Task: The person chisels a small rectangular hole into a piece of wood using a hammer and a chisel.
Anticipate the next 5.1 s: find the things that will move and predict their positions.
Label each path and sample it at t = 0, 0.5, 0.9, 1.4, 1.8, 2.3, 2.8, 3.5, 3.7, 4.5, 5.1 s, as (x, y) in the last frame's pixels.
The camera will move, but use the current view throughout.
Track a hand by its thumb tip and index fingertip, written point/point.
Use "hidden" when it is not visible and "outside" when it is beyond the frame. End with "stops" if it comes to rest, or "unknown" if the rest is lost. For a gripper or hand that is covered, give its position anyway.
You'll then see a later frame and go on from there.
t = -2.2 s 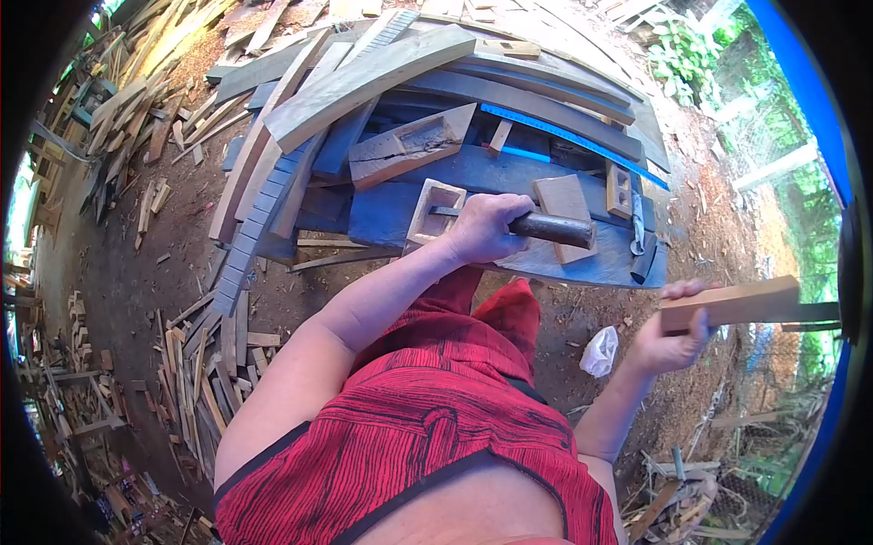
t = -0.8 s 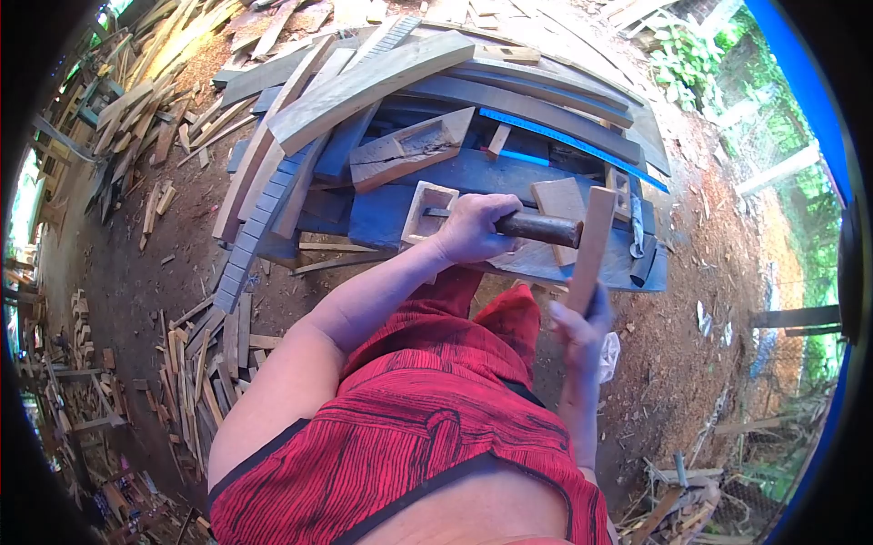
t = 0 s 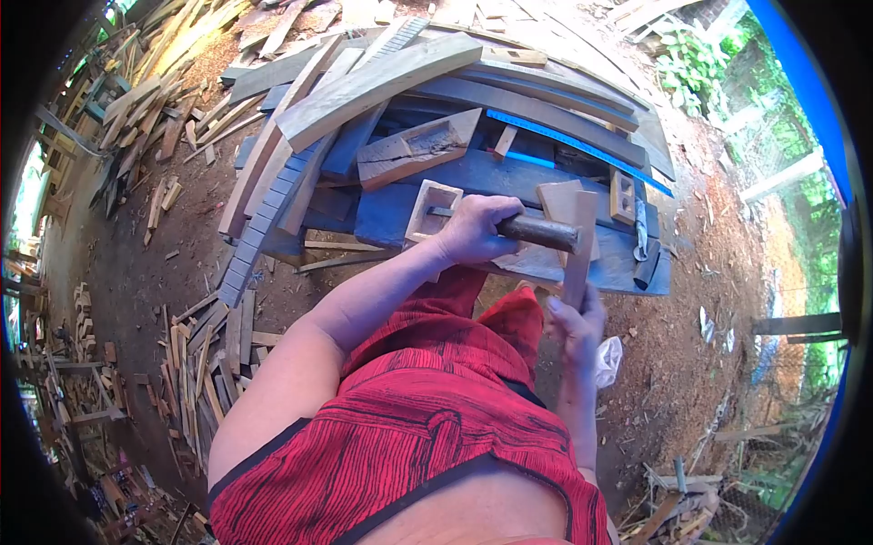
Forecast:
chisel with dark wooden handle: (510, 226) (510, 229) (502, 211) (432, 128) (513, 231) (510, 210) (511, 214) (510, 216) (512, 216) (509, 217) (497, 203)
wooden stick mallet: (580, 253) (677, 272) (603, 246) (519, 255) (563, 264) (612, 249) (702, 281) (650, 249) (675, 277) (671, 286) (598, 237)
left hand: (517, 245)/(517, 219) (514, 248)/(515, 224) (518, 236)/(512, 214) (462, 144)/(449, 144) (515, 244)/(516, 220) (515, 225)/(512, 202) (516, 229)/(512, 209) (512, 234)/(512, 209) (516, 233)/(515, 210) (513, 231)/(511, 208) (502, 224)/(497, 202)
right hand: (561, 300)/(577, 278) (625, 308)/(640, 281) (563, 291)/(573, 273) (506, 298)/(516, 283) (540, 296)/(549, 291) (584, 289)/(591, 279) (627, 290)/(645, 274) (601, 290)/(620, 271) (594, 288)/(614, 271) (592, 291)/(610, 277) (565, 287)/(582, 275)

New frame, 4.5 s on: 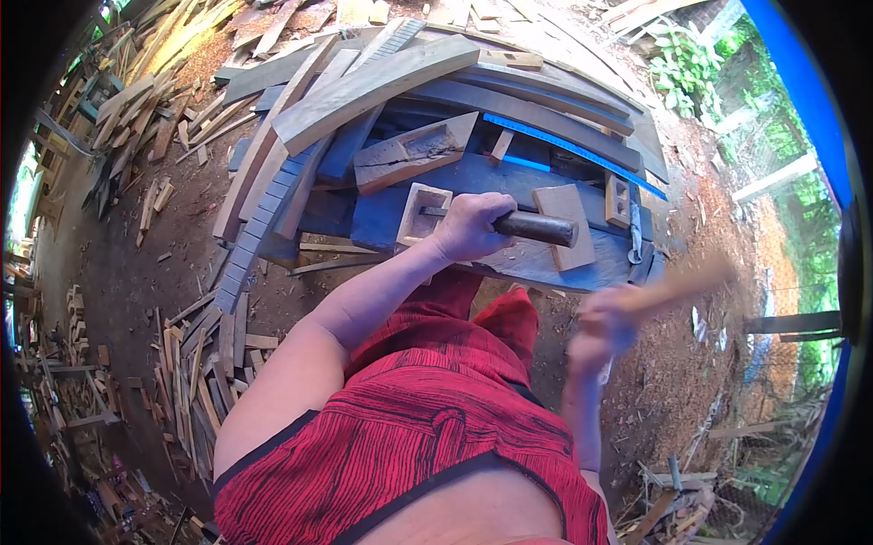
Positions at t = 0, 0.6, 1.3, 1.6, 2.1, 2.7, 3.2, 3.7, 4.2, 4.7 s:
chisel with dark wooden handle: (507, 222) (496, 209) (509, 226) (488, 218) (490, 254) (491, 221) (491, 213) (493, 215) (488, 211) (495, 235)
wooden stick mallet: (667, 292) (596, 243) (634, 270) (616, 261) (608, 257) (657, 262) (704, 289) (600, 268) (571, 236) (627, 254)
left hand: (511, 237)/(510, 214) (501, 230)/(496, 208) (507, 241)/(508, 221) (498, 239)/(495, 212) (497, 264)/(494, 241) (499, 239)/(496, 214) (502, 231)/(495, 210) (500, 228)/(494, 206) (500, 225)/(492, 203) (497, 250)/(498, 226)
right hand: (590, 297)/(608, 282) (563, 293)/(580, 281) (593, 301)/(600, 292) (570, 297)/(583, 284) (562, 301)/(575, 286) (597, 291)/(615, 275) (626, 287)/(643, 266) (557, 282)/(581, 256) (523, 294)/(543, 267) (569, 299)/(588, 279)

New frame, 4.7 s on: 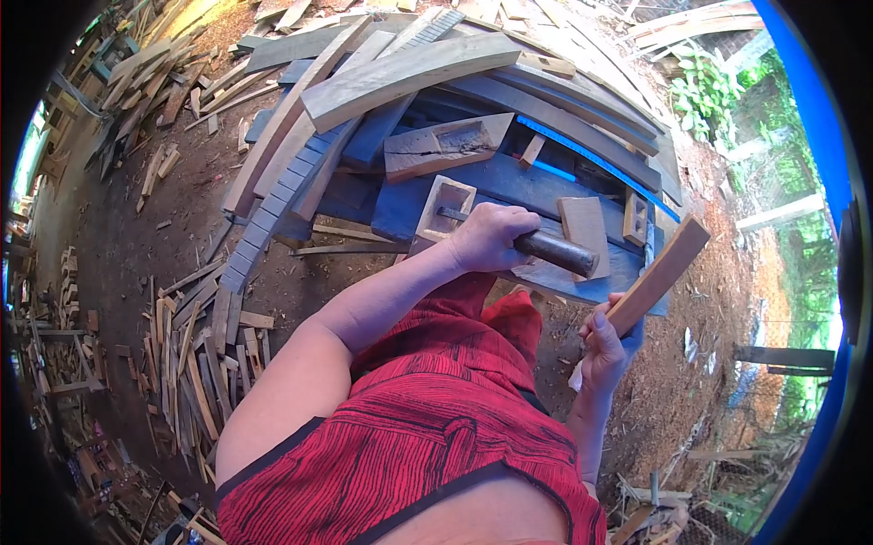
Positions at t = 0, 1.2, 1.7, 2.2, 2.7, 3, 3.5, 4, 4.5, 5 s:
chisel with dark wooden handle: (527, 241) (525, 220) (521, 226) (520, 226) (496, 215) (451, 159) (524, 287) (565, 237) (541, 217) (533, 192)
wooden stick mallet: (656, 277) (713, 331) (678, 305) (601, 260) (612, 248) (586, 224) (576, 227) stops
small hollowed rectangular wooden block: (445, 211) (445, 211) (445, 211) (445, 211) (445, 211) (445, 211) (445, 211) (440, 207) (460, 224) (462, 221)
left hand: (527, 256)/(532, 232) (534, 238)/(528, 216) (534, 245)/(526, 222) (529, 242)/(526, 218) (517, 242)/(512, 217) (488, 182)/(473, 171) (522, 299)/(526, 280) (452, 242)/(422, 174) (437, 248)/(456, 187) (452, 249)/(454, 196)
right hand: (597, 313)/(614, 295) (661, 312)/(678, 296) (603, 305)/(628, 284) (564, 307)/(575, 291) (579, 290)/(593, 282) (582, 255)/(599, 246) (565, 366)/(560, 291) (609, 260)/(628, 244) (587, 234)/(604, 204) (546, 193)/(562, 165)

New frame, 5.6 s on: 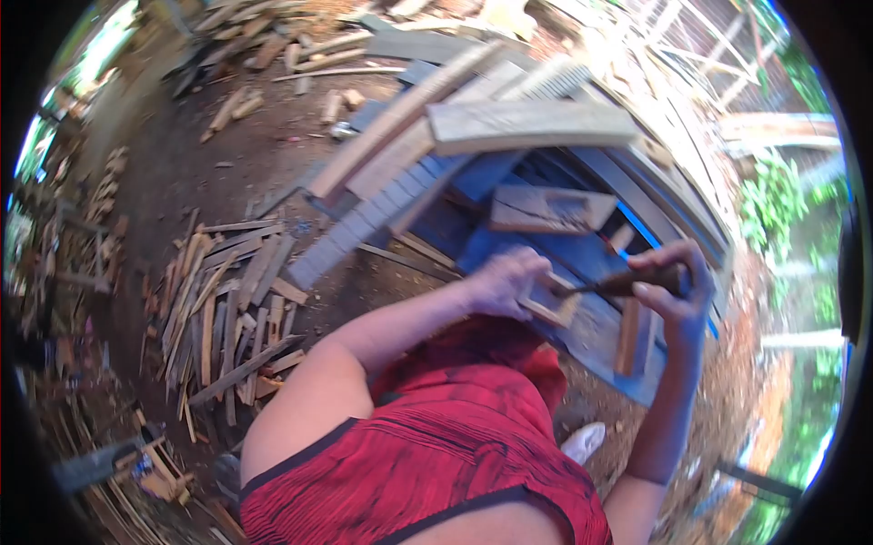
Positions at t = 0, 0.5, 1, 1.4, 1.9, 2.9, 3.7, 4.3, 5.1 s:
chisel with dark wooden handle: (617, 285) (629, 272) (635, 292) (626, 296) (611, 277) (612, 340) (615, 350) (622, 354) (632, 348)
right hand: (642, 288)/(658, 259) (672, 254)/(678, 236) (668, 285)/(679, 270) (640, 304)/(659, 288) (635, 267)/(655, 250) (576, 343)/(610, 320) (574, 355)/(612, 333) (581, 355)/(619, 333) (601, 355)/(635, 335)

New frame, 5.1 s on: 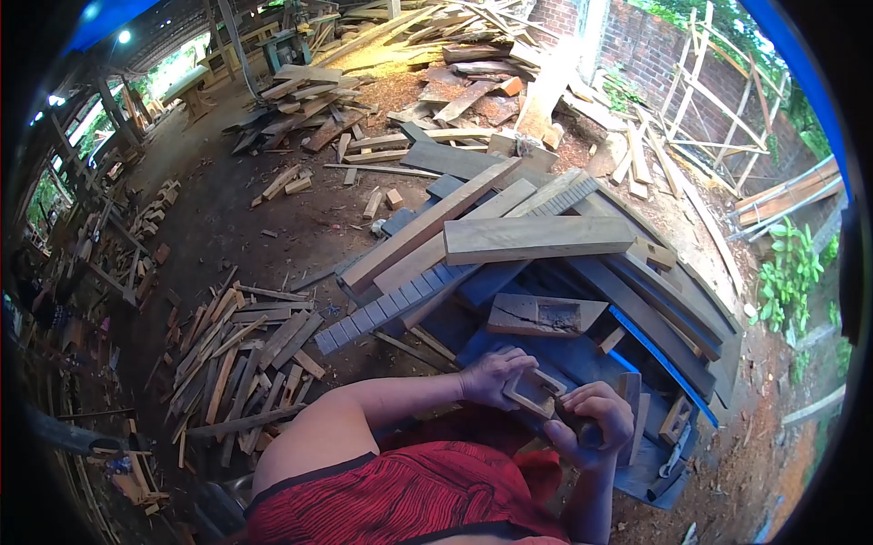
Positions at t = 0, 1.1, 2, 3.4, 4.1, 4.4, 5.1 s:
chisel with dark wooden handle: (576, 421) (570, 425) (571, 424) (569, 429) (596, 414) (589, 399) (581, 410)
small hollowed rectangular wooden block: (533, 390) (533, 391) (535, 390) (535, 390) (430, 377) (346, 384) (432, 396)
left hand: (516, 406)/(537, 363) (516, 407)/(537, 364) (515, 405)/(536, 363) (516, 406)/(536, 363) (422, 396)/(421, 362) (333, 372)/(358, 380) (423, 399)/(420, 393)
right hand: (547, 425)/(578, 411) (541, 430)/(573, 416) (542, 431)/(578, 415) (537, 433)/(574, 420) (596, 402)/(617, 405) (573, 386)/(592, 386) (559, 402)/(583, 398)

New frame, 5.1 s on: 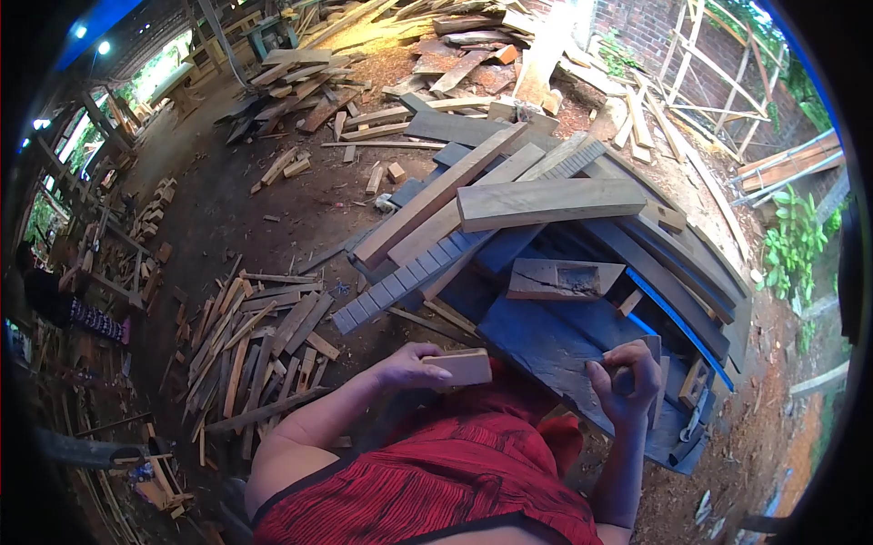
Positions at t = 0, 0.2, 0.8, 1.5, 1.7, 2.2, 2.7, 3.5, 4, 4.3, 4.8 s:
chisel with dark wooden handle: (614, 373) (619, 382) (618, 386) (614, 394) (616, 391) (608, 395) (606, 399) (638, 349) (620, 336) (615, 329) (624, 308)
small hollowed rectangular wooden block: (457, 368) (507, 350) (550, 344) (561, 352) stops
left hand: (449, 372)/(444, 366) (491, 376)/(492, 346) (533, 367)/(542, 337) (544, 370)/(559, 344) (544, 371)/(554, 345) (546, 370)/(555, 344) (545, 371)/(555, 343) (548, 367)/(566, 319) (548, 367)/(565, 324) (576, 368)/(595, 306) (640, 324)/(643, 302)
right hand: (591, 366)/(615, 360) (598, 374)/(620, 370) (598, 381)/(623, 378) (598, 391)/(623, 385) (602, 387)/(625, 384) (590, 391)/(614, 387) (586, 393)/(611, 390) (653, 334)/(669, 329) (616, 328)/(633, 321) (615, 322)/(636, 306) (641, 356)/(670, 324)

